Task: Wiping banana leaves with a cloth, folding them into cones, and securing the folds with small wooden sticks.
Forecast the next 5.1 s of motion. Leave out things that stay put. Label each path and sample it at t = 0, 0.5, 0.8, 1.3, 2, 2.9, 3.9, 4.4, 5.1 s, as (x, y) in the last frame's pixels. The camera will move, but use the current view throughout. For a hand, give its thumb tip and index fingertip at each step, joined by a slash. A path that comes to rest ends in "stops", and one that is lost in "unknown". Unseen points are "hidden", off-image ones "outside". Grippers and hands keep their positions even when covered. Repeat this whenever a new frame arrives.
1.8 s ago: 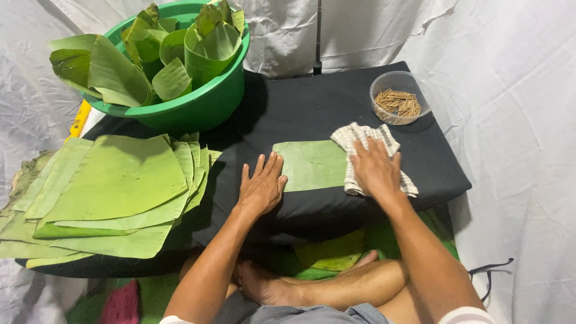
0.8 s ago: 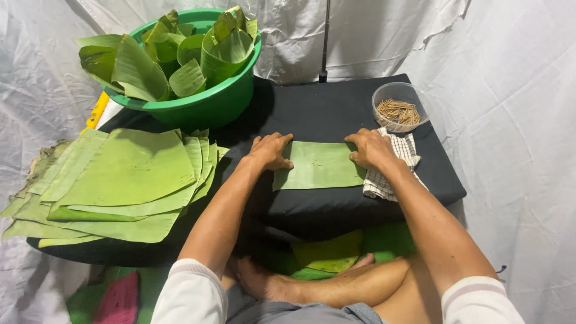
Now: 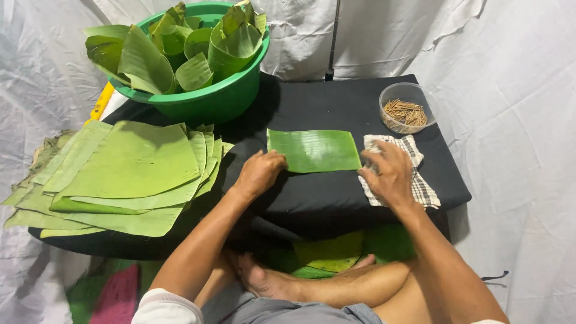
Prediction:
green banana leaf piece: (314, 150) (311, 157) (309, 162) (302, 149) stops
white checkered cloth: (399, 171) (397, 164) (351, 155) (330, 155) (365, 152) (364, 150) (367, 153) (375, 153) (324, 158)
left hand: (281, 165)/(282, 167) (283, 173)/(287, 175) (289, 171)/(281, 156) (288, 177)/(279, 156) (290, 176)/(279, 155) (290, 175)/(282, 155) (289, 176)/(282, 155) (291, 176)/(282, 156) (283, 173)/(278, 151)
right hand: (359, 170)/(365, 155) (398, 161)/(398, 142) (348, 148)/(344, 128) (304, 156)/(310, 140) (357, 143)/(354, 131) (350, 148)/(350, 134) (350, 151)/(353, 136) (369, 145)/(365, 130) (306, 161)/(307, 146)

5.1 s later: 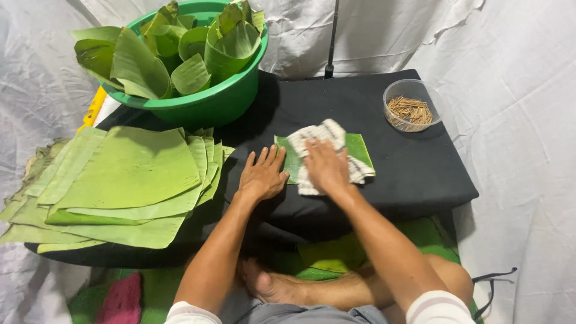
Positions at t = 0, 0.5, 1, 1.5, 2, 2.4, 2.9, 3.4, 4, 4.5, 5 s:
green banana leaf piece: (292, 160) (292, 160) (324, 157) (323, 155) (334, 138) (336, 135) (318, 160) stops
white checkered cloth: (328, 157) (405, 158) (410, 160) (410, 160) (410, 160) (410, 160) (406, 162) (399, 150) (319, 155) (359, 151) (336, 146)
left hand: (285, 172)/(279, 150) (287, 172)/(283, 153) (294, 169)/(294, 129) (286, 141)/(290, 135) (343, 142)/(323, 118) (307, 132)/(302, 100) (278, 156)/(273, 125) (274, 161)/(278, 142) (279, 161)/(278, 148) stops
right hand: (308, 159)/(309, 143) (391, 154)/(389, 140) (347, 159)/(338, 125) (344, 153)/(342, 124) (353, 128)/(358, 118) (356, 121)/(370, 104) (369, 144)/(383, 122) (396, 142)/(398, 130) (296, 156)/(303, 140) (350, 146)/(351, 132) (331, 139)/(327, 127)

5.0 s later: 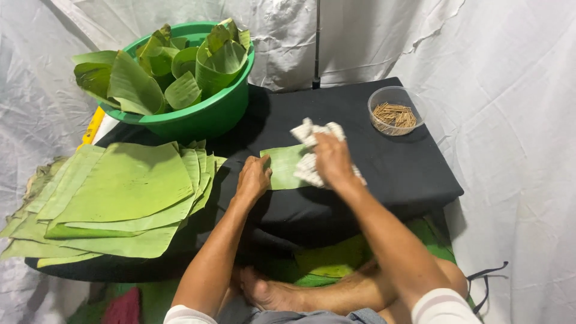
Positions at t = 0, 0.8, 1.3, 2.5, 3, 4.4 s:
green banana leaf piece: (293, 167) (293, 167) (293, 167) (313, 172) (312, 172) (303, 173)
white checkered cloth: (324, 154) (343, 151) (334, 165) (388, 166) stops
left hand: (270, 171)/(267, 157) (268, 172)/(261, 150) (268, 172)/(263, 153) (296, 178)/(295, 163) (302, 178)/(302, 167) (297, 158)/(303, 141)
right hand: (319, 147)/(315, 136) (342, 146)/(339, 134) (326, 164)/(323, 150) (348, 167)/(351, 151) (344, 174)/(345, 154) (328, 176)/(319, 174)

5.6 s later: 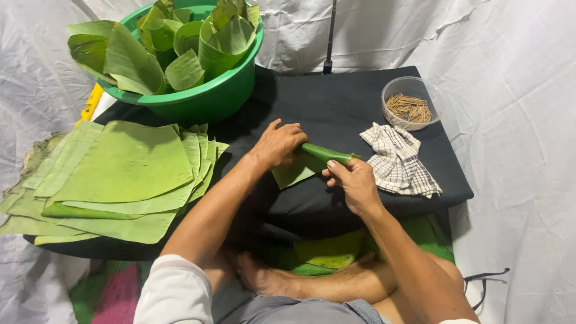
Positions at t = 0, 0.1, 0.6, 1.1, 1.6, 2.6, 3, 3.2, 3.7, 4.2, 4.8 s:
green banana leaf piece: (315, 159) (313, 157) (314, 171) (330, 143) (314, 139) (332, 161) (330, 166) (327, 166) (320, 159) (317, 161) (319, 157)
left hand: (292, 154)/(305, 141) (287, 156)/(299, 147) (307, 163)/(310, 164) (321, 149)/(318, 128) (308, 151)/(290, 128) (321, 154)/(318, 122) (330, 168)/(333, 125) (331, 187)/(338, 133) (323, 161)/(315, 115) (315, 148)/(310, 121) (319, 162)/(312, 117)
right hand: (329, 164)/(329, 161) (330, 168)/(330, 166) (343, 168)/(341, 168) (328, 174)/(344, 138) (348, 161)/(333, 146) (342, 161)/(331, 158) (334, 162)/(330, 151) (334, 162)/(333, 150) (342, 159)/(331, 152) (325, 171)/(323, 156) (342, 159)/(333, 153)

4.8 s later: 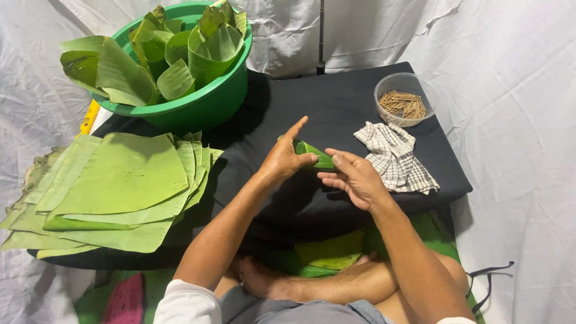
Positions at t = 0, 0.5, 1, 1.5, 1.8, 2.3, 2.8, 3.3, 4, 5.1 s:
green banana leaf piece: (315, 156) (317, 153) (317, 160) (315, 156) (313, 156) (321, 157) (351, 134) (351, 132) (338, 133) (291, 161)
small wooden stick: hidden hidden hidden hidden hidden hidden hidden hidden (399, 90) (306, 167)
left hand: (315, 161)/(306, 117) (317, 160)/(309, 118) (314, 160)/(302, 130) (309, 157)/(291, 120) (309, 160)/(291, 116) (322, 164)/(309, 122) (352, 139)/(340, 103) (351, 136)/(340, 103) (340, 136)/(323, 107) (303, 169)/(281, 141)
right hand: (337, 156)/(329, 151) (329, 164)/(330, 152) (331, 162)/(329, 156) (357, 154)/(349, 147) (344, 157)/(336, 152) (337, 164)/(337, 154) (418, 111)/(418, 105) (398, 108)/(397, 106) (397, 101)/(395, 95) (311, 172)/(310, 168)

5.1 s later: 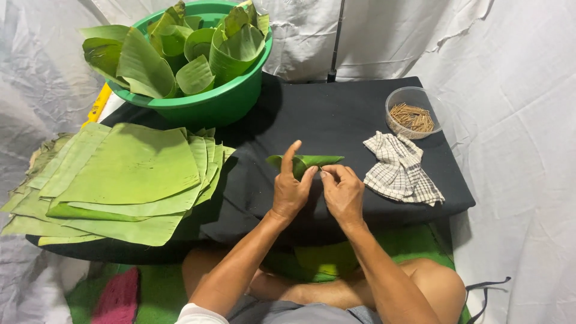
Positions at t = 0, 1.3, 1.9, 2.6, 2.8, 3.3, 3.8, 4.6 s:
green banana leaf piece: (306, 163) (301, 166) (304, 170) (309, 170) (309, 170) (309, 171) (305, 169) (318, 151)
left hand: (317, 171)/(298, 142) (311, 170)/(284, 146) (314, 176)/(299, 154) (310, 171)/(294, 154) (306, 167)/(291, 153) (309, 168)/(290, 154) (308, 169)/(290, 149) (325, 173)/(301, 146)
right hand: (324, 174)/(323, 171) (325, 180)/(322, 175) (321, 181)/(320, 174) (322, 180)/(322, 174) (322, 180)/(322, 174) (320, 180)/(322, 175) (327, 173)/(338, 171) (336, 172)/(338, 165)

